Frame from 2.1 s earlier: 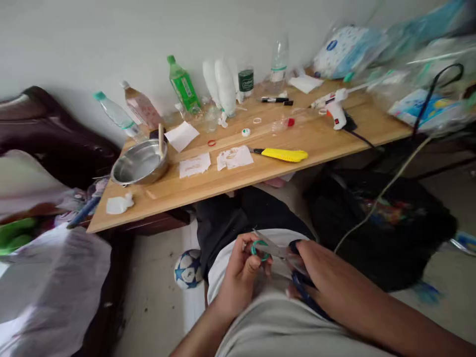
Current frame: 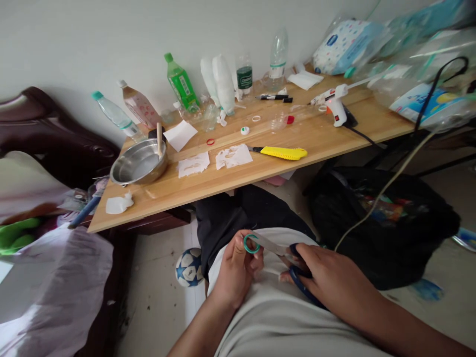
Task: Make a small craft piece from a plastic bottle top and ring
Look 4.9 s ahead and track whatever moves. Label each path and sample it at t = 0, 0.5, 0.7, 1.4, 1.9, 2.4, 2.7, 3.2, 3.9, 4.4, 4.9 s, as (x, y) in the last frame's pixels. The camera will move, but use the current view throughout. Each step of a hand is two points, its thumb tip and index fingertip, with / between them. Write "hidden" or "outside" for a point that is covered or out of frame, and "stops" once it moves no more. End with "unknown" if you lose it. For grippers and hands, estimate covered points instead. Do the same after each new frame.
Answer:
clear bottle neck with green ring: (252, 243) (249, 244) (252, 241) (252, 246) (246, 252) (254, 236) (253, 232) (249, 229) (250, 233) (257, 237) (256, 239)
scissors with dark blue handles: (289, 261) (296, 252) (293, 251) (288, 257) (290, 264) (294, 250) (288, 254) stops
left hand: (242, 233)/(255, 243) (240, 231)/(253, 242) (247, 239)/(252, 234) (241, 234)/(255, 250) (241, 227)/(253, 261) (256, 244)/(252, 224) (248, 235)/(247, 223) (247, 233)/(241, 219) (252, 239)/(245, 224) (257, 242)/(254, 227) (251, 240)/(255, 229)
right hand: (287, 272)/(298, 264) (302, 265)/(304, 263) (300, 270)/(297, 258) (287, 274)/(295, 259) (288, 269)/(299, 263) (298, 269)/(298, 255) (292, 271)/(293, 254) (286, 270)/(289, 253) (291, 278)/(295, 267) (285, 268)/(289, 255) (293, 266)/(295, 257)

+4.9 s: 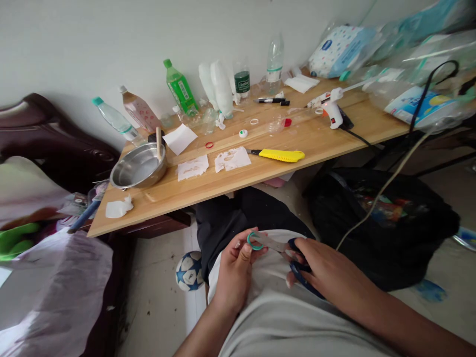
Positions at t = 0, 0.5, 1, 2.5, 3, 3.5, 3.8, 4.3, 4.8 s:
left hand: (251, 242)/(254, 231) (263, 253)/(253, 234) (262, 251)/(249, 239) (262, 253)/(251, 237) (253, 246)/(253, 230) (256, 247)/(262, 238) (249, 243)/(260, 242) (257, 249)/(256, 236) (269, 254)/(254, 240)
right hand: (293, 268)/(295, 259) (291, 275)/(291, 256) (284, 270)/(295, 263) (295, 269)/(298, 264) (294, 273)/(295, 262) (291, 278)/(294, 262) (290, 283)/(296, 266) (293, 270)/(297, 258) (286, 276)/(292, 261)

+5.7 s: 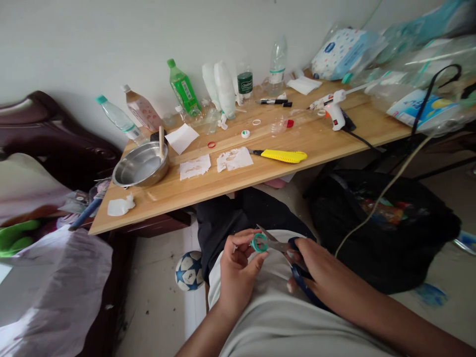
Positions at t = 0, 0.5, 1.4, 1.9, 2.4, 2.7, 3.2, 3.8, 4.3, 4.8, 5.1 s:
left hand: (267, 254)/(252, 241) (264, 251)/(249, 243) (264, 250)/(256, 235) (264, 248)/(253, 240) (259, 244)/(254, 229) (264, 246)/(258, 230) (259, 247)/(259, 231) (257, 248)/(259, 231) (264, 251)/(262, 235) (252, 246)/(258, 232) (244, 243)/(253, 232)
right hand: (294, 276)/(292, 259) (282, 270)/(294, 265) (287, 272)/(289, 257) (286, 263)/(297, 263) (296, 270)/(298, 260) (289, 271)/(296, 262) (288, 260)/(300, 261) (290, 269)/(294, 255) (301, 275)/(298, 259) (290, 266)/(297, 256) (295, 258)/(300, 257)

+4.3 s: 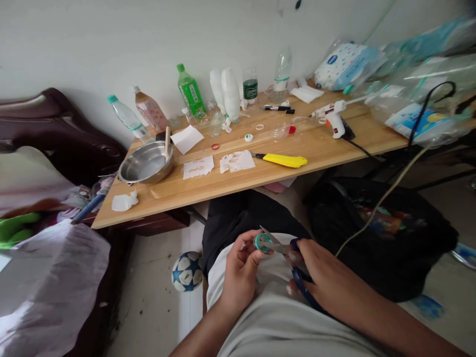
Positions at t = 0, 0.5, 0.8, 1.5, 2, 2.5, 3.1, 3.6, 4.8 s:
clear bottle neck with green ring: (263, 243) (256, 240) (251, 239) (254, 244) (257, 241) (255, 243) (260, 247) (260, 245) (250, 247)
scissors with dark blue handles: (291, 257) (290, 257) (289, 253) (283, 257) (288, 256) (290, 255) (291, 257) (299, 253) (306, 242)
left hand: (263, 249)/(262, 234) (252, 245)/(258, 232) (244, 241)/(253, 232) (246, 240)/(255, 244) (250, 236)/(263, 232) (249, 234)/(260, 249) (251, 235)/(264, 257) (253, 233)/(268, 252) (242, 233)/(259, 251)
right hand: (298, 276)/(295, 261) (287, 267)/(295, 258) (293, 260)/(297, 259) (284, 270)/(294, 264) (291, 266)/(293, 254) (292, 259)/(296, 257) (292, 273)/(297, 259) (304, 263)/(305, 259) (301, 252)/(307, 249)

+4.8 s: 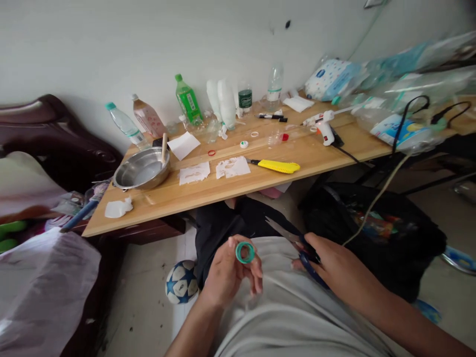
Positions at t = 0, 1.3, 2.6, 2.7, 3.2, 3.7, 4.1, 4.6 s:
clear bottle neck with green ring: (245, 252) (219, 228) (240, 246) (240, 247) (240, 244) (241, 238) (245, 237) (250, 244)
scissors with dark blue handles: (300, 246) (307, 149) (318, 151) stops
left hand: (237, 238)/(254, 257) (216, 226)/(217, 215) (241, 252)/(241, 237) (240, 251)/(242, 236) (255, 256)/(239, 238) (250, 247)/(236, 234) (251, 246)/(237, 239) (254, 248)/(247, 247)
right hand: (296, 257)/(302, 254) (310, 151)/(315, 150) (250, 248)/(252, 249) (250, 247)/(253, 249) (246, 249)/(237, 237) (249, 247)/(237, 230) (255, 246)/(238, 226) (256, 249)/(242, 235)

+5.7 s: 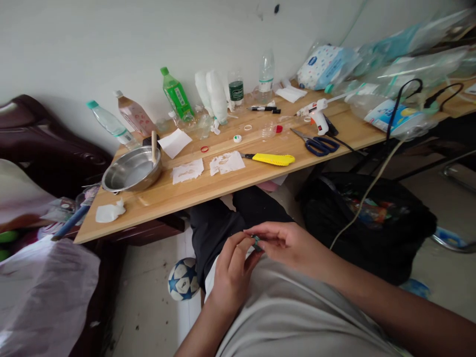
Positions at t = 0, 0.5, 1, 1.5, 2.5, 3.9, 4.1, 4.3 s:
clear bottle neck with green ring: (256, 240) (258, 247) (260, 253) (251, 242) (255, 247) (242, 236) (244, 238) (249, 241)
left hand: (255, 253)/(257, 239) (257, 262)/(268, 243) (258, 253)/(270, 242) (254, 251)/(255, 235) (260, 252)/(252, 243) (245, 244)/(243, 229) (247, 246)/(248, 232) (253, 246)/(252, 233)
right hand: (257, 245)/(244, 235) (259, 252)/(249, 241) (258, 251)/(245, 244) (251, 247)/(243, 235) (261, 255)/(247, 244) (250, 246)/(236, 223) (248, 247)/(238, 226) (248, 250)/(239, 234)

